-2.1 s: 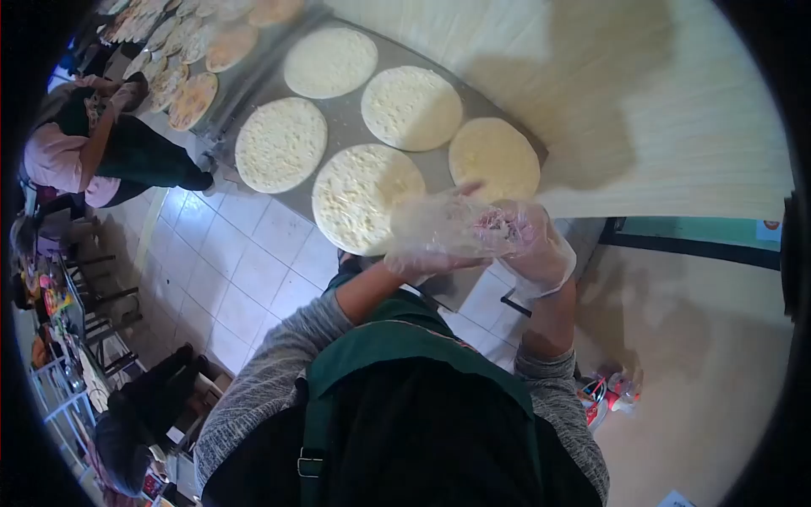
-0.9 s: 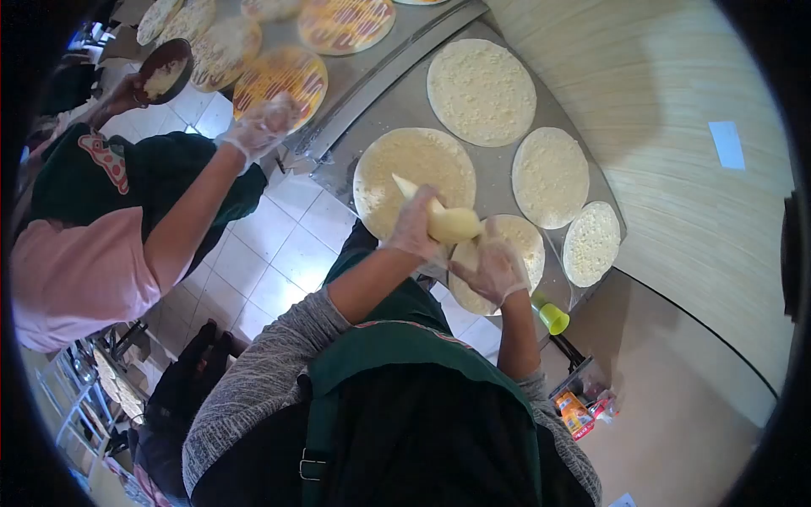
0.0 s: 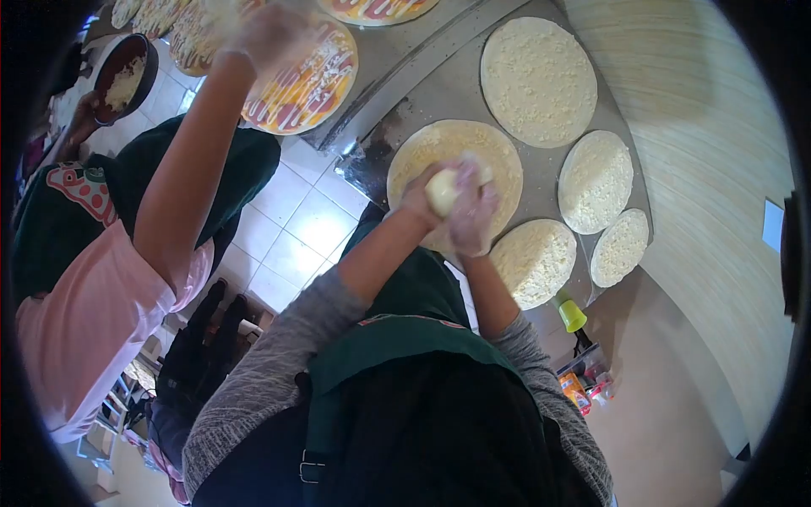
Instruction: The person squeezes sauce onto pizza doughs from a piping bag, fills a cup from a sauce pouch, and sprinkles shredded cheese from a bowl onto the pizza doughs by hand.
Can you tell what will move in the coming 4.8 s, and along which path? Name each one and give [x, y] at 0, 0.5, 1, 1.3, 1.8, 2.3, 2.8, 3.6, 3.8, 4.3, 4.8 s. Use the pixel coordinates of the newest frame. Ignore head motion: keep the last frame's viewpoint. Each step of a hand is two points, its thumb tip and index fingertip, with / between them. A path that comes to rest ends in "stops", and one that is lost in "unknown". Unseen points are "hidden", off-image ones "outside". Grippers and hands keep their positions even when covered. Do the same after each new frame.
piping bag of pale yellow sauce: [445, 191] [442, 210] [432, 239] [496, 174] [504, 178] [479, 215] [444, 263] [522, 196] [506, 211] [528, 217] [485, 246]
left hand: [450, 172]/[459, 168] [439, 185]/[456, 182] [430, 208]/[446, 208] [494, 149]/[511, 155] [499, 151]/[516, 154] [479, 192]/[491, 191] [448, 235]/[466, 233] [513, 178]/[525, 184] [502, 188]/[518, 194] [527, 188]/[543, 199] [495, 230]/[508, 233]
right hand: [471, 169]/[454, 170] [471, 186]/[452, 185] [460, 208]/[444, 213] [526, 155]/[510, 159] [529, 164]/[514, 164] [504, 196]/[492, 196] [468, 239]/[453, 244] [552, 187]/[535, 188] [545, 196]/[525, 196] [572, 205]/[551, 203] [522, 231]/[505, 237]

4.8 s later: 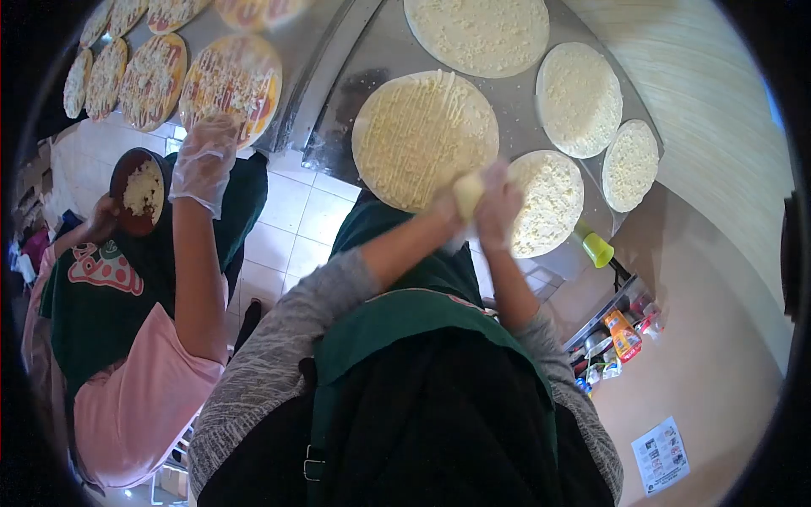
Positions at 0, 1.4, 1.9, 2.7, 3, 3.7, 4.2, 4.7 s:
piping bag of pale yellow sauce: [469, 194] [476, 220] [477, 229] [514, 192] [518, 185] [410, 136] [494, 230] [531, 245]
left hand: [477, 175]/[494, 174] [470, 193]/[497, 192] [473, 202]/[494, 204] [509, 169]/[528, 174] [526, 178]/[534, 180] [391, 109]/[417, 112] [487, 184]/[494, 199] [526, 208]/[541, 214]
right hand: [499, 168]/[485, 179] [490, 207]/[502, 189] [503, 204]/[507, 196] [536, 173]/[532, 177] [541, 174]/[538, 170] [433, 105]/[421, 119] [525, 210]/[512, 220] [576, 224]/[557, 231]

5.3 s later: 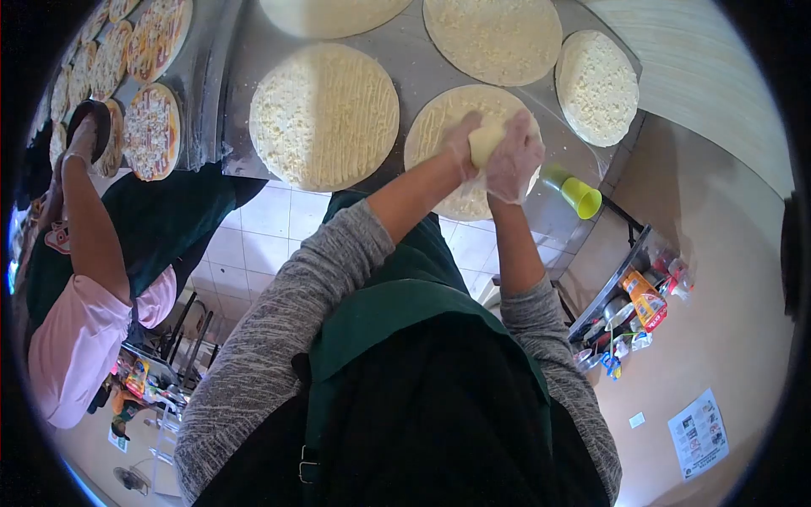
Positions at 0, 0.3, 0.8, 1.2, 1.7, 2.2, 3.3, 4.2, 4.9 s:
piping bag of pale yellow sauce: [485, 141] [479, 176] [500, 151] [482, 219] [485, 224] [480, 238] [495, 238] [541, 190] [516, 237]
left hand: [472, 126]/[489, 135] [473, 150]/[488, 158] [487, 138]/[503, 149] [474, 187]/[489, 190] [483, 189]/[499, 191] [484, 215]/[498, 210] [501, 230]/[511, 225] [539, 163]/[553, 172] [515, 203]/[532, 209]
right hand: [506, 132]/[502, 135] [506, 155]/[497, 166] [512, 155]/[519, 139] [512, 188]/[500, 195] [525, 193]/[510, 200] [525, 210]/[508, 217] [534, 211]/[518, 217] [575, 177]/[564, 181] [548, 216]/[535, 218]

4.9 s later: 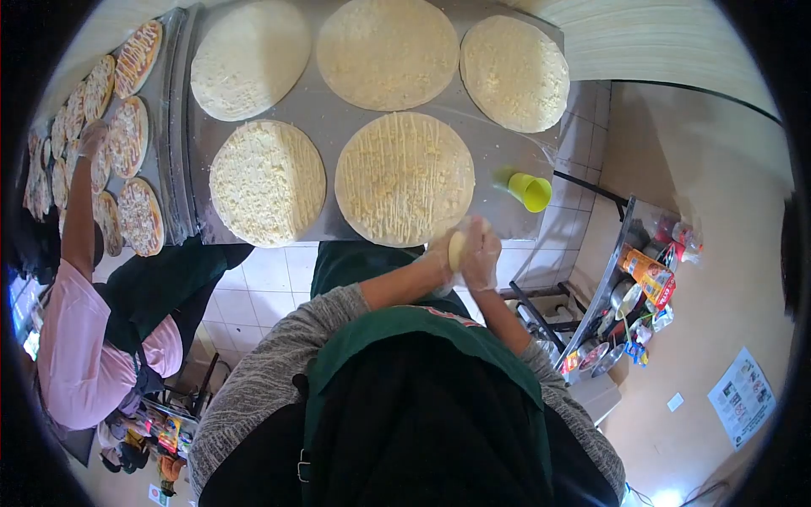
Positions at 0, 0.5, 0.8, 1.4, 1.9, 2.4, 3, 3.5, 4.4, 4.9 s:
piping bag of pale yellow sauce: [456, 250] [463, 252] [480, 194] [475, 243] [489, 219] [496, 201] [416, 165] [403, 163] [368, 203] [379, 211]
left hand: [453, 216]/[474, 217] [464, 228]/[478, 227] [474, 167]/[491, 172] [466, 214]/[490, 208] [489, 199]/[502, 202] [507, 184]/[517, 190] [403, 141]/[430, 143] [388, 143]/[415, 148] [364, 182]/[390, 181] [371, 200]/[396, 199]
right hand: [475, 220]/[467, 226] [479, 224]/[481, 215] [495, 176]/[496, 176] [502, 212]/[487, 221] [515, 189]/[503, 199] [512, 179]/[505, 184] [422, 147]/[429, 155] [398, 143]/[410, 159] [358, 168]/[362, 189] [353, 231]/[357, 203]

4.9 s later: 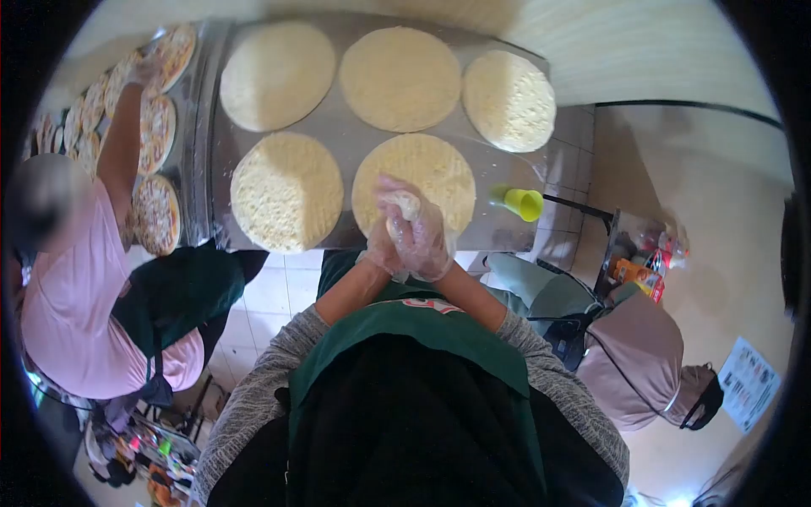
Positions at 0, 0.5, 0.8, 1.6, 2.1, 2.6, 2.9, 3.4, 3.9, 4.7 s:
piping bag of pale yellow sauce: [404, 207] [450, 204] [370, 152] [223, 65] [220, 101] [224, 105] [237, 65] [241, 48] [255, 38] [263, 116]
left hand: [392, 203]/[414, 202] [437, 177]/[458, 175] [335, 116]/[342, 123] [223, 59]/[230, 60] [222, 89]/[232, 81] [228, 88]/[241, 79] [243, 60]/[258, 53] [247, 40]/[257, 37] [261, 34]/[280, 30] [259, 99]/[282, 96]
right hand: [390, 214]/[391, 193] [477, 176]/[460, 196] [404, 190]/[401, 154] [222, 32]/[219, 50] [212, 69]/[213, 86] [221, 63]/[223, 83] [224, 29]/[225, 49] [228, 15]/[232, 34] [235, 9]/[241, 27] [255, 75]/[266, 95]

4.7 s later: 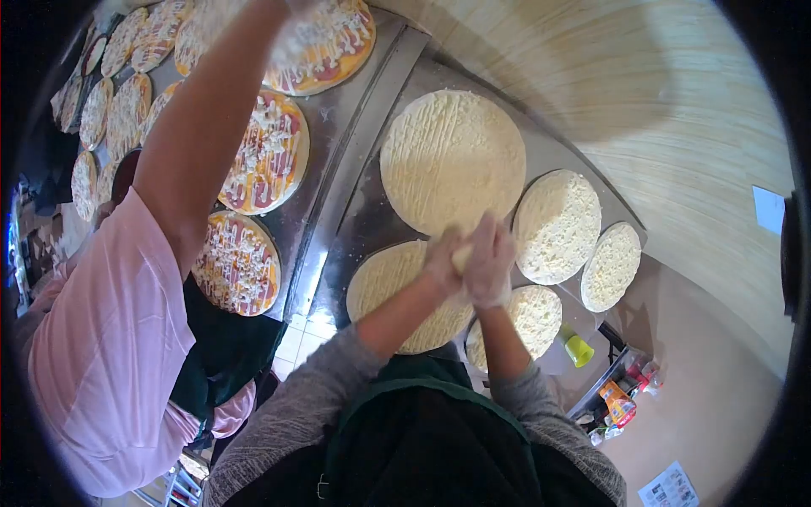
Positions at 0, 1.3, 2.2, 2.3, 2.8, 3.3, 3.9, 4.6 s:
piping bag of pale yellow sauce: [463, 257] [498, 227] [542, 158] [533, 175] [535, 182] [537, 177] [527, 230] [548, 201]
left hand: [455, 220]/[472, 218] [488, 197]/[498, 199] [353, 65]/[357, 62] [369, 82]/[372, 73] [522, 161]/[530, 167] [527, 160]/[534, 164] [523, 197]/[524, 196] [537, 178]/[541, 185]
right hand: [489, 216]/[480, 239] [529, 192]/[516, 207] [581, 129]/[558, 136] [569, 150]/[550, 159] [575, 154]/[557, 166] [576, 155]/[559, 166] [565, 192]/[548, 204] [581, 174]/[565, 187]

